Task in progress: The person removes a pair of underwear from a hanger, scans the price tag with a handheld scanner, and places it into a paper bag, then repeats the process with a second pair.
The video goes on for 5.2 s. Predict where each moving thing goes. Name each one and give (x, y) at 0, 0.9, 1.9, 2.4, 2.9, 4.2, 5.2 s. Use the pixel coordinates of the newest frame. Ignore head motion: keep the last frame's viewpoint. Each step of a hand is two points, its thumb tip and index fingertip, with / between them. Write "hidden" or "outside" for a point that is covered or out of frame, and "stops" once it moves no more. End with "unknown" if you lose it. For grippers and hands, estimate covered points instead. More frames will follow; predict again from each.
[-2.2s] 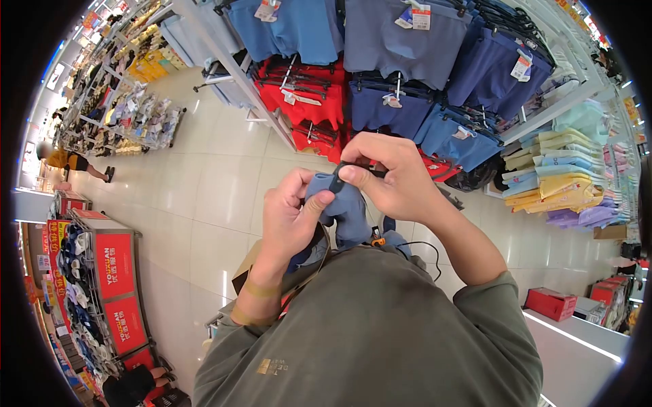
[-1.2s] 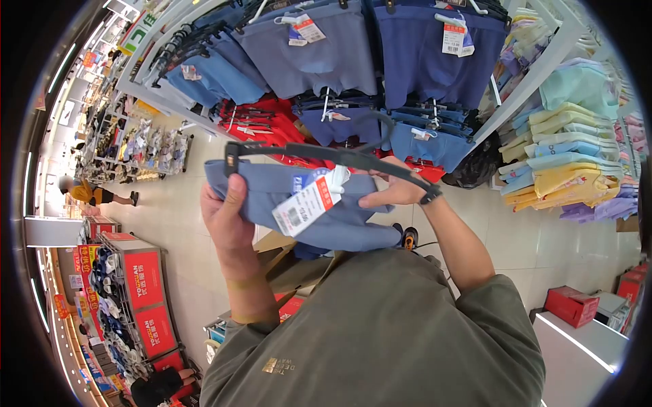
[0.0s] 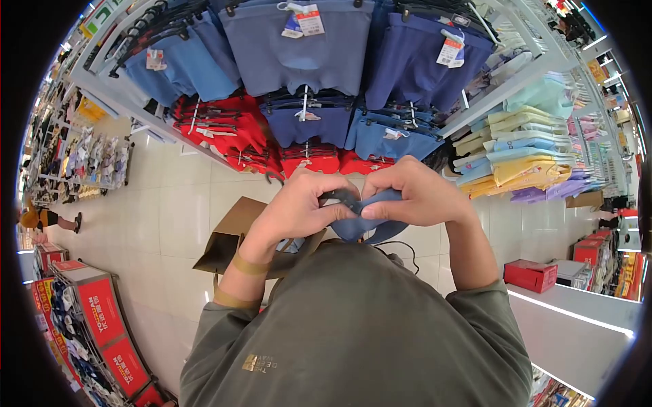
gray-blue underwear with price tag: (365, 219) (369, 190) (387, 185) (384, 178) (388, 194) (396, 192) (467, 117)
black clip hanger: (326, 193) (348, 182) (362, 174) (367, 153) (376, 157) (388, 161) (485, 65)
brown paper bag: (250, 242) (262, 241) (261, 227) (273, 225) (282, 219) (286, 237) (409, 264)
left hand: (349, 213)/(350, 201) (363, 183)/(361, 173) (355, 176)/(361, 170) (372, 159)/(365, 149) (394, 161)/(384, 157) (408, 166)/(397, 164) (432, 184)/(427, 157)
right hand: (367, 216)/(374, 206) (373, 191)/(369, 169) (384, 166)/(384, 161) (395, 167)/(396, 158) (392, 179)/(395, 170) (404, 179)/(406, 170) (534, 98)/(529, 92)

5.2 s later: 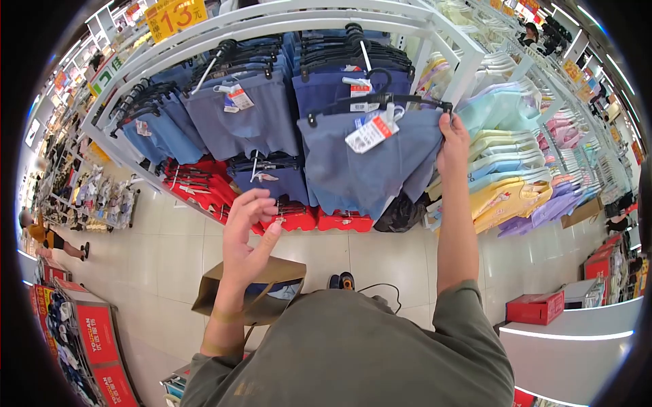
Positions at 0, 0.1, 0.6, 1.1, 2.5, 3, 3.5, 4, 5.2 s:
gray-blue underwear with price tag: (369, 158) (368, 133) (337, 208) (298, 225) (199, 203) (201, 198) (201, 192) (206, 188) (258, 218)
black clip hanger: (379, 100) (375, 88) (330, 161) (306, 172) (212, 176) (211, 172) (214, 167) (213, 171) (260, 191)
black handheld barcode scanner: (346, 282) (346, 282) (346, 282) (346, 282) (308, 281) (354, 227) (313, 262) (267, 262) (331, 277)
brown paper bag: (255, 290) (256, 295) (256, 303) (247, 277) (176, 252) (181, 250) (177, 243) (179, 248) (201, 254)
left hand: (278, 225)/(271, 203) (271, 231)/(265, 209) (270, 223)/(283, 180) (259, 205)/(288, 197) (168, 201)/(193, 192) (172, 197)/(196, 188) (176, 193)/(201, 184) (175, 196)/(197, 184) (201, 200)/(229, 197)
right hand: (444, 114)/(439, 111) (439, 101)/(435, 97) (412, 161)/(402, 158) (334, 223)/(339, 234) (289, 276)/(295, 277) (289, 215)/(294, 216) (225, 248)/(237, 236) (211, 247)/(223, 233) (351, 215)/(345, 220)

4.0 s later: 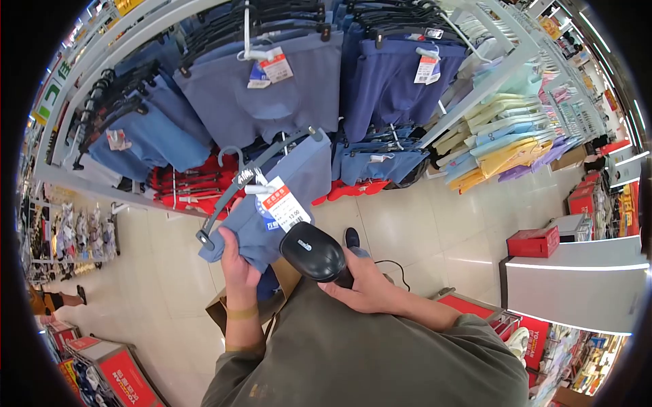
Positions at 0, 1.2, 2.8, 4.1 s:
gray-blue underwear with price tag: (270, 203) (364, 226) (416, 89) (401, 89)
black clip hanger: (250, 173) (331, 186) (437, 42) (408, 53)
black handheld barcode scanner: (317, 256) (331, 243) stops
brown paper bag: (255, 297) (303, 296) hidden (263, 360)
left hand: (218, 227)/(240, 200) (279, 226)/(311, 207) unknown
right hand: (322, 284)/(327, 260) (420, 192)/(410, 197) (473, 46)/(471, 46) (326, 162)/(324, 152)

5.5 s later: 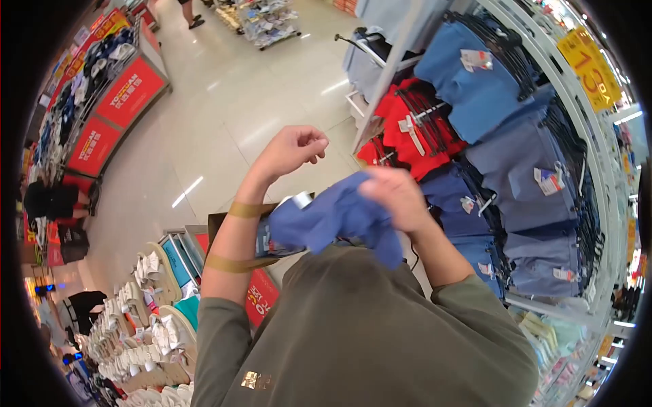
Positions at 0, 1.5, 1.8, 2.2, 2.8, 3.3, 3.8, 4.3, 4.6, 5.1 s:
dark blue underwear with price tag: (341, 219) (321, 30) (317, 54) (318, 85) (405, 121) (388, 106) (378, 61) (370, 60) (359, 54) (353, 50)
brown paper bag: (260, 234) (211, 63) (226, 64) (249, 65) (323, 105) (326, 73) (291, 50) (297, 42) (297, 40) (280, 43)
left hand: (328, 145)/(329, 149) (298, 56)/(308, 31) (307, 51)/(321, 50) (333, 73)/(350, 79) (376, 95)/(386, 101) (384, 89)/(390, 91) (379, 39)/(379, 47) (370, 36)/(371, 45) (372, 42)/(371, 50) (363, 32)/(362, 41)
right hand: (361, 189)/(351, 192) (331, 20)/(326, 22) (324, 24)/(354, 17) (342, 91)/(358, 73) (463, 147)/(466, 154) (397, 125)/(411, 118) (388, 64)/(388, 76) (411, 59)/(413, 66) (448, 17)/(456, 10) outside/(452, 5)

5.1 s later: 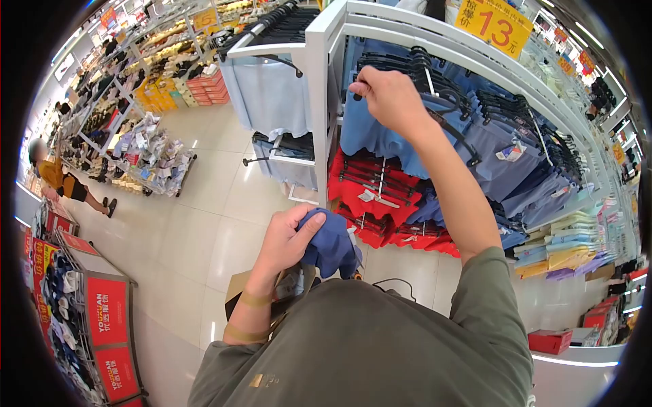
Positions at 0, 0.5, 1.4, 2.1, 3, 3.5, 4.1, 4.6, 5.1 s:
dark blue underwear with price tag: (330, 242) (356, 242) (408, 265) (446, 283) (420, 286) (344, 267) (342, 253) (370, 255) (390, 282)
black clip hanger: (428, 114) (397, 233) (429, 255) (472, 272) (454, 277) (378, 242) (346, 217) (350, 234) (347, 262)
brown paper bag: (267, 293) (305, 282) (360, 304) (404, 322) (380, 324) (315, 317) (287, 297) (301, 294) (304, 277)
left hand: (322, 216)/(324, 218) (352, 218)/(352, 226) (405, 240)/(403, 245) (440, 261)/(439, 261) (417, 273)/(411, 260) (303, 239)/(297, 227) (270, 214)/(270, 207) (340, 235)/(341, 209) (389, 254)/(384, 252)
right hand: (355, 87)/(365, 88) (380, 204)/(383, 205) (416, 236)/(419, 237) (452, 259)/(456, 257) (453, 258)/(444, 240) (390, 276)/(387, 272) (407, 268)/(405, 263) (378, 251)/(388, 256) (399, 277)/(404, 276)

